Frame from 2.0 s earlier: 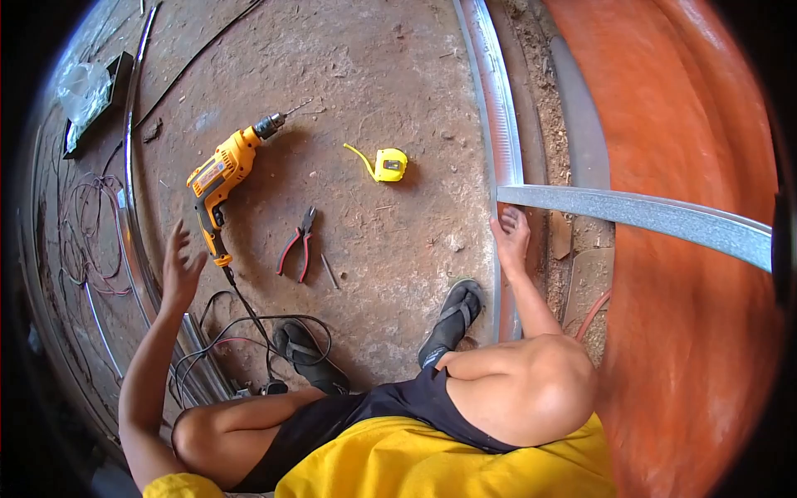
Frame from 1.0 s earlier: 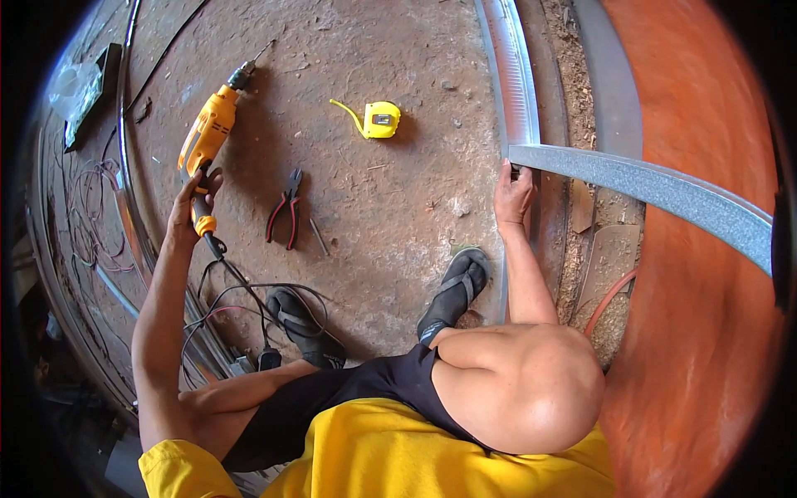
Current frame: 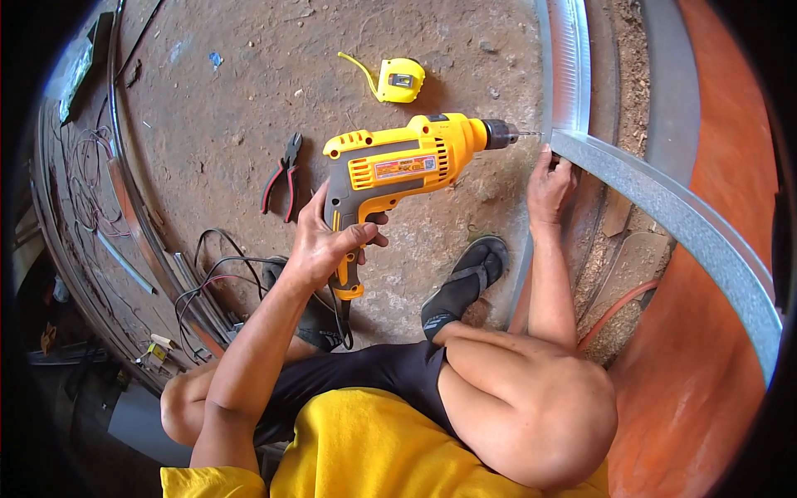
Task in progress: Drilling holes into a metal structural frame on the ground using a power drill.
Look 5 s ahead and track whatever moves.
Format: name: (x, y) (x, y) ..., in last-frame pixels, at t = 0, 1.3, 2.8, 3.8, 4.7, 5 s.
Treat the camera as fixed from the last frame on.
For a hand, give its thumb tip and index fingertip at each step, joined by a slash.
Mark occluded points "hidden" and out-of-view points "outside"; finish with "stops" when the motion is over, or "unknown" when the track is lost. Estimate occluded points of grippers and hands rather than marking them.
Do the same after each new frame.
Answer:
left hand: (380, 225)/(365, 182) (365, 205)/(368, 162) (380, 212)/(376, 174) (380, 211)/(377, 173) (381, 197)/(376, 163) (377, 194)/(375, 158)
right hand: (548, 147)/(557, 142) (544, 154)/(556, 151) (553, 150)/(571, 146) (553, 149)/(574, 146) (553, 150)/(567, 150) (552, 152)/(567, 151)

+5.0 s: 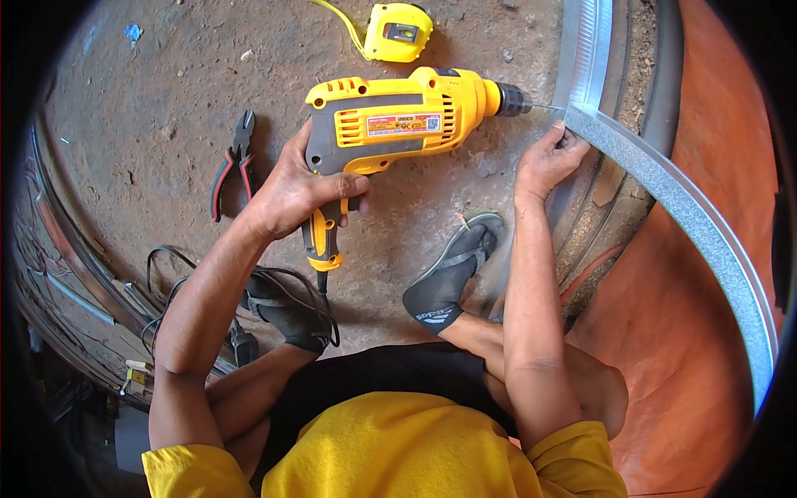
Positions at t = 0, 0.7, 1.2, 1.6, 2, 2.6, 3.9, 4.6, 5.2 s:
yellow corded power drill: (396, 121) (368, 114) (356, 115) (373, 167) (335, 192) (224, 161) (298, 116) (224, 42) (185, 86)
yellow tape measure: (398, 32) (398, 32) (398, 32) (398, 32) (386, 22) hidden hidden hidden hidden
left hand: (369, 183)/(357, 132) (336, 208)/(339, 147) (322, 230)/(317, 152) (309, 93)/(299, 30) (365, 51)/(413, 14) outside (228, 300)/(188, 209) (180, 169)/(176, 153) (171, 180)/(172, 175)
right hand: (558, 124)/(573, 123) (555, 120)/(567, 118) (491, 107)/(443, 69) (441, 134)/(443, 122) (377, 154)/(390, 143) (300, 93)/(302, 85) (330, 63)/(311, 71) outside/(238, 12) unknown

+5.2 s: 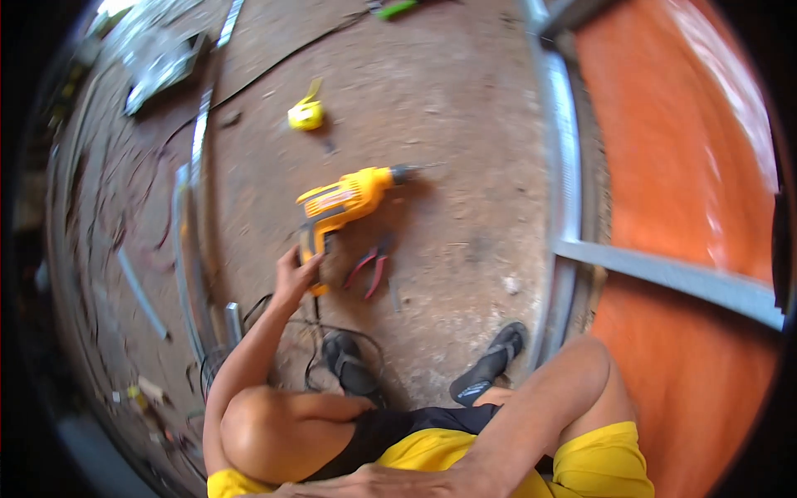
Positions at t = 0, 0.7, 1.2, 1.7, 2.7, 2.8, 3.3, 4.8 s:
yellow corded power drill: (340, 202) (322, 199) (318, 199) (336, 200) (340, 191) (341, 195) (416, 237) (463, 269)
left hand: (319, 252)/(316, 251) (272, 249)/(255, 211) (291, 224)/(286, 219) (313, 233)/(313, 229) (312, 215)/(319, 213) (314, 220)/(320, 218) (399, 272)/(389, 247) (448, 297)/(440, 273)
right hand: outside/(248, 495) (522, 294)/(534, 286) (532, 257)/(535, 258) (535, 280)/(557, 263) (542, 280)/(552, 272) (543, 279)/(553, 271) (551, 277)/(568, 259) (555, 266)/(557, 265)

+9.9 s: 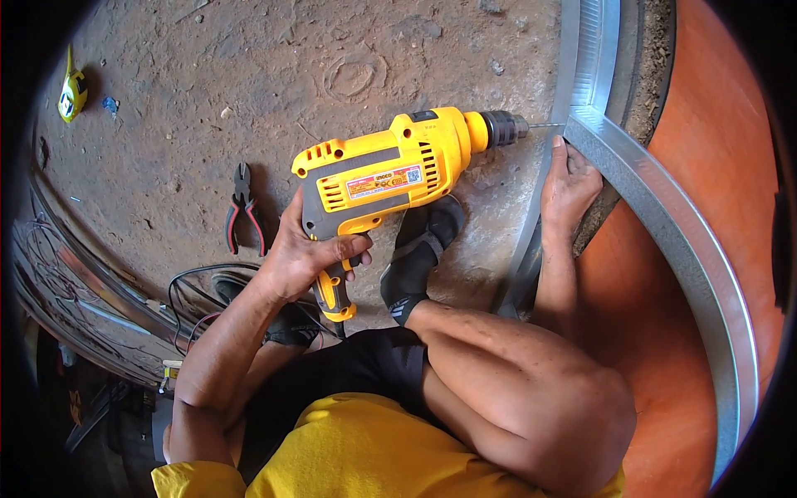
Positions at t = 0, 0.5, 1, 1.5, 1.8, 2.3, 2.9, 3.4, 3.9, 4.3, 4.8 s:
right hand: (562, 139)/(558, 140) (560, 141)/(555, 145) (560, 140)/(559, 139) (561, 141)/(561, 139) (561, 141)/(562, 139) (545, 135)/(544, 134) (565, 141)/(559, 141) stops

